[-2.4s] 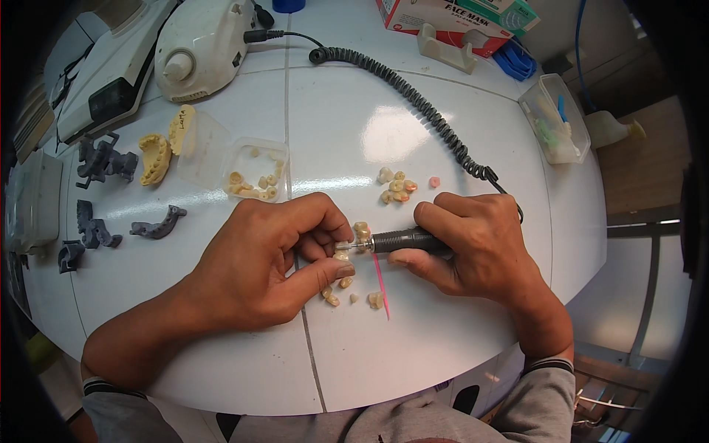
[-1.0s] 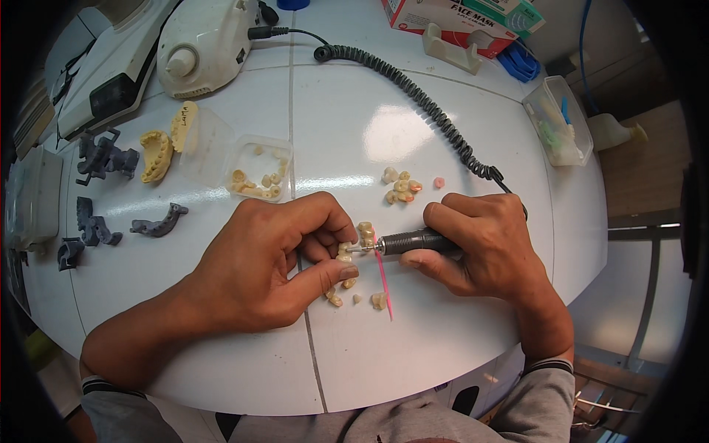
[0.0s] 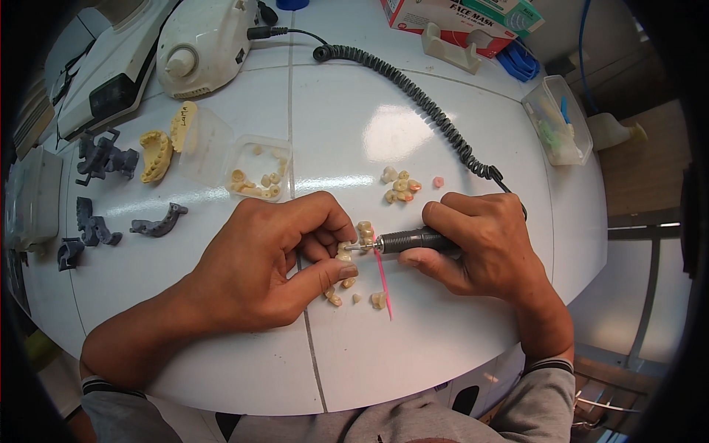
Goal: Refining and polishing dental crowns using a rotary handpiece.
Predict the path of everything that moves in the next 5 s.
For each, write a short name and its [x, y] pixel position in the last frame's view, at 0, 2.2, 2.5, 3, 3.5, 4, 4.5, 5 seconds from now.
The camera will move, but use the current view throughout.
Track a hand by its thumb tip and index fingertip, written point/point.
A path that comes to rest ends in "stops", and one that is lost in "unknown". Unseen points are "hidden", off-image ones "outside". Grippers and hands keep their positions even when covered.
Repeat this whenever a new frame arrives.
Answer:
black rotary handpiece: hidden [420, 239] [422, 240] [423, 221] [419, 227] stops
ivory dental crown bridge: [345, 253] [345, 252] [345, 252] [339, 228] [339, 233] [341, 236] stops
left hand: [343, 272]/[343, 245] [342, 271]/[343, 245] [343, 269]/[342, 241] [333, 249]/[335, 222] [334, 254]/[335, 224] [345, 260]/[339, 226] stops

